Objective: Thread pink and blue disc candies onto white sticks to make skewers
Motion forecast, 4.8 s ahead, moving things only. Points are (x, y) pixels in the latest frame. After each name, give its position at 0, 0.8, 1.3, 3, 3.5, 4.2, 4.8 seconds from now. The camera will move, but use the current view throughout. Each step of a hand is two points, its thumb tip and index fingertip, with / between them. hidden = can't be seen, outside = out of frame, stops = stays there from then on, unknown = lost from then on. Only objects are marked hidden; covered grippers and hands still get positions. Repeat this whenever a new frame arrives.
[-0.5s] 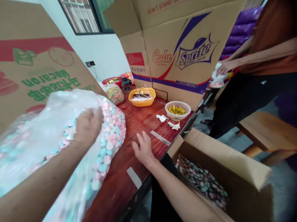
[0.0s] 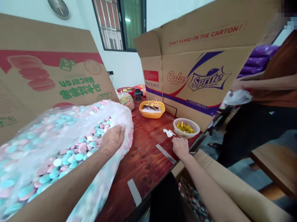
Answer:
large clear bag of pink and blue candies: (65, 157) (80, 143) (83, 145) (78, 138) (61, 158) (23, 206) (31, 194)
plastic bowl of gold twist ties: (186, 128) (186, 128) (185, 126) (176, 123) stops
orange basket of white sticks: (152, 109) (152, 109) (152, 109) (147, 119) hidden hidden hidden
small crumpled white tissue: (168, 133) (171, 133) (162, 132) stops
left hand: (123, 128)/(121, 133) (125, 135)/(123, 141) (127, 136)/(124, 141) (128, 138)/(127, 144) unknown
right hand: (175, 142)/(174, 143) (170, 136)/(171, 136) (184, 131)/(184, 133) (142, 131)/(143, 129) unknown

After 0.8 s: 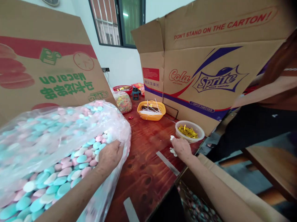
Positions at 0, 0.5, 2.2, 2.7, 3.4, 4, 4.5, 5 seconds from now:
large clear bag of pink and blue candies: (63, 157) (67, 160) (62, 149) (36, 180) outside outside outside (29, 217)
plastic bowl of gold twist ties: (189, 131) (188, 131) (178, 128) stops
orange basket of white sticks: (151, 110) (151, 110) (146, 122) hidden hidden hidden hidden (148, 116)
small crumpled white tissue: (173, 138) (162, 137) stops
right hand: (172, 142)/(173, 142) (187, 137)/(187, 138) (142, 137)/(142, 134) unknown

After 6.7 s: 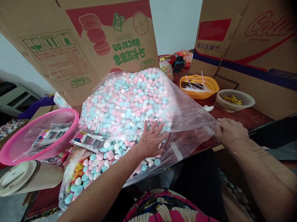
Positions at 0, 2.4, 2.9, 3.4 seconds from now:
large clear bag of pink and blue candies: (128, 120) (130, 117) (136, 115) (140, 113)
left hand: (164, 150)/(167, 134) (146, 165)/(154, 157) (139, 129)/(143, 126) (140, 141)/(141, 137)

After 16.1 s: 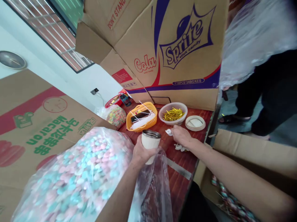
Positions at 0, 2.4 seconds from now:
cream cup lid: (195, 123) outside
small crumpled white tissue: (169, 132) outside

